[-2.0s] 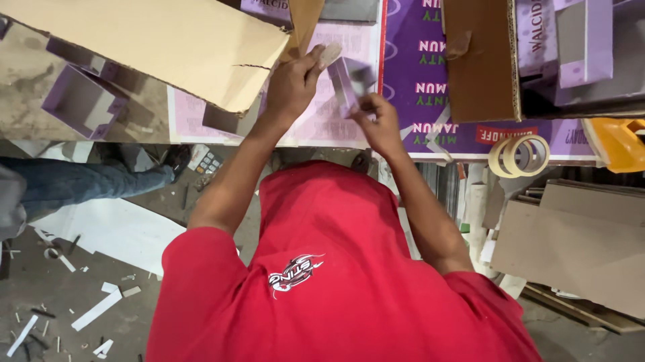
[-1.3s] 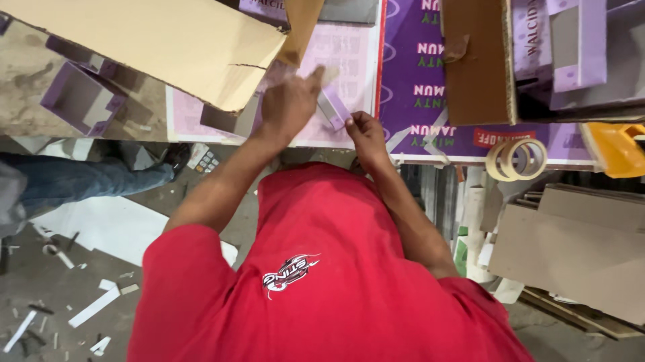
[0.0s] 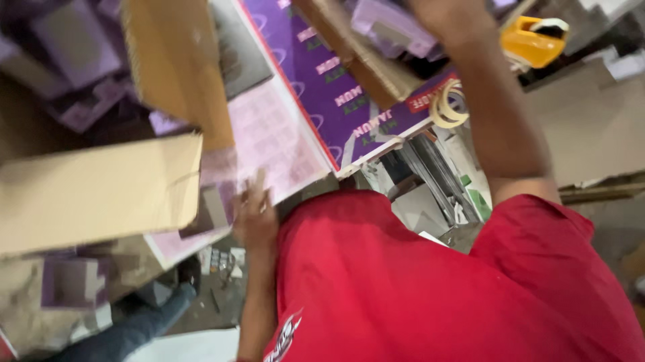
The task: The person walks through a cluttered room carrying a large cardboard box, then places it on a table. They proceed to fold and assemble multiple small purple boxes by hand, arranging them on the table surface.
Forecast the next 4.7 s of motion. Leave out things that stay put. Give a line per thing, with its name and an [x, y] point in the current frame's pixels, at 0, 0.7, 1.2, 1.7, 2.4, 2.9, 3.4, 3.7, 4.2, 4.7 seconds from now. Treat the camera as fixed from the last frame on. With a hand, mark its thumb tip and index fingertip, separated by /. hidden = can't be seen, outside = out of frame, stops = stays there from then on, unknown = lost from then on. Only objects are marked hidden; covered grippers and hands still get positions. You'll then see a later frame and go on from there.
flat beige folding stick: [258, 189] [246, 191] [280, 166] [285, 173] [285, 159] [259, 176] [259, 166] [259, 150] [263, 147] [265, 150]
small purple box: [210, 211] [229, 192] [265, 150] [267, 152] [276, 148] [275, 130] [269, 141] [272, 139] [283, 120] [278, 138]
left hand: [265, 195]/[256, 178] [261, 200]/[255, 207] [284, 175]/[273, 159] [282, 182]/[278, 169] [299, 165]/[290, 159] [256, 164]/[262, 164] [263, 175]/[258, 172] [263, 153]/[261, 149] [262, 158]/[258, 154] [266, 148]/[264, 144]

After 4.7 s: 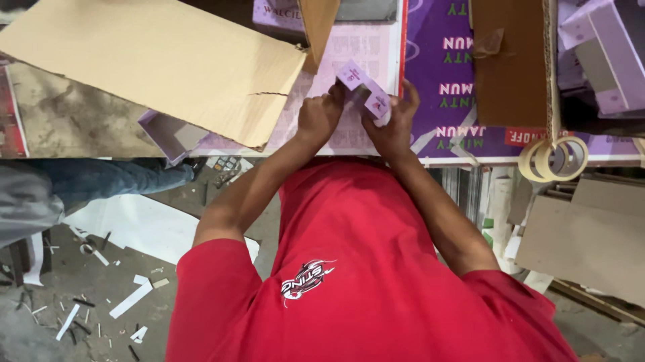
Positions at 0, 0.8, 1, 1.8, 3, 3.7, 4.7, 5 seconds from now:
flat beige folding stick: [338, 94] [331, 98] [328, 99] [334, 79] [327, 84] [326, 81] [329, 81] [316, 110]
small purple box: [363, 93] [357, 87] [357, 88] [360, 100] [359, 97] [354, 89] [357, 110] [494, 162]
left hand: [340, 93]/[341, 88] [351, 114]/[354, 105] [337, 100]/[338, 94] [323, 88]/[331, 74] [325, 84]/[332, 72] [325, 95]/[325, 74] [323, 92]/[332, 76] [311, 121]/[313, 104]
right hand: [363, 109]/[387, 84] [362, 108]/[363, 86] [363, 110]/[363, 89] [355, 131]/[362, 126] [356, 128]/[360, 122] [360, 116]/[359, 110] [371, 128]/[368, 122] [525, 255]/[528, 243]

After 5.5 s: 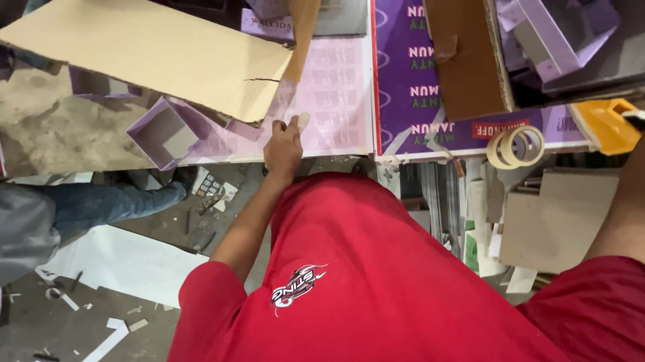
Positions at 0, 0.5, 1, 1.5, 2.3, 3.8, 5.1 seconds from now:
flat beige folding stick: [300, 123] [241, 143] [236, 125] [345, 142] [300, 132] [324, 144] [321, 135]
small purple box: [214, 117] [214, 117] [211, 99] [335, 114] [340, 108] [328, 111] [331, 103]
left hand: [297, 132]/[297, 116] [250, 153]/[215, 138] [226, 142]/[219, 123] [349, 150]/[342, 145] [306, 126]/[307, 123] [323, 146]/[323, 141] [313, 137]/[320, 124]
right hand: [565, 59]/[572, 57] [576, 153]/[595, 148] [381, 144]/[381, 138] [347, 118]/[364, 97] [337, 81]/[342, 69] [312, 102]/[311, 83] [321, 146]/[338, 131]

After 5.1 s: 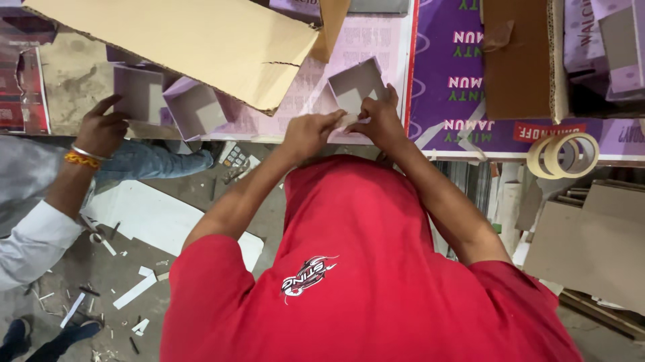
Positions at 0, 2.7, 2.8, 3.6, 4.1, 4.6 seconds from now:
flat beige folding stick: [345, 122] [244, 109] [244, 104] [356, 96] [343, 89] [341, 87]
small purple box: [195, 109] [195, 109] [206, 106] [351, 103] [345, 96] [343, 105]
left hand: [336, 123]/[345, 110] [254, 115]/[222, 102] [238, 110]/[230, 112] [349, 108]/[347, 93] [327, 101]/[327, 85] [324, 94]/[330, 86]
right hand: [344, 133]/[364, 119] [605, 212]/[623, 213] [504, 196]/[515, 198] [370, 120]/[388, 100] [371, 104]/[374, 80] [362, 90]/[365, 80]

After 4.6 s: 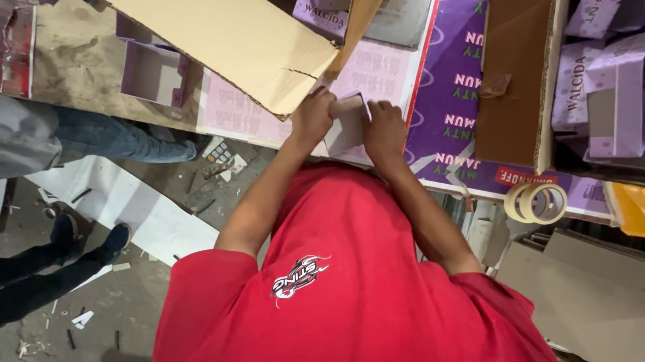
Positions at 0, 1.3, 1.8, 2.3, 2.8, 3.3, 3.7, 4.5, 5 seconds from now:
flat beige folding stick: [345, 105] [340, 106] [328, 102] [351, 122] [334, 117] [350, 140] [352, 141] [323, 103] [340, 104]
small purple box: [346, 123] [346, 126] [346, 113] [367, 104] [353, 105] [356, 106] [357, 105] [368, 103] [367, 107]
left hand: [327, 108]/[334, 102] [326, 107]/[331, 101] [319, 113]/[321, 105] [358, 136]/[355, 137] [326, 132]/[329, 117] [340, 146]/[357, 127] [339, 145]/[356, 121] [313, 118]/[329, 102] [321, 116]/[338, 104]
right hand: [365, 111]/[368, 102] [346, 99]/[339, 98] [357, 99]/[366, 67] [371, 123]/[385, 85] [359, 115]/[370, 91] [364, 109]/[371, 94] [365, 108]/[372, 96] [394, 115]/[403, 94] [361, 137]/[366, 133]

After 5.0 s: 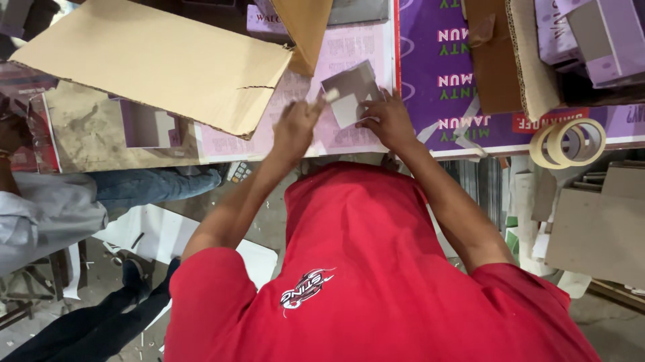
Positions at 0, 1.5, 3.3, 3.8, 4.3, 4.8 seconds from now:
flat beige folding stick: [326, 99] [363, 121] [315, 109] [324, 108] [333, 106] [342, 104]
small purple box: [353, 94] [354, 99] outside hidden hidden hidden
small purple box: [151, 125] [151, 125] [151, 125] [151, 125] [152, 127] [345, 120]
left hand: [312, 116]/[325, 99] [346, 125]/[354, 101] [310, 114]/[312, 102] [272, 117]/[257, 107] [190, 106]/[182, 117] [355, 114]/[357, 112]
right hand: [357, 125]/[360, 120] [357, 126]/[354, 117] [604, 146]/[631, 145] unknown

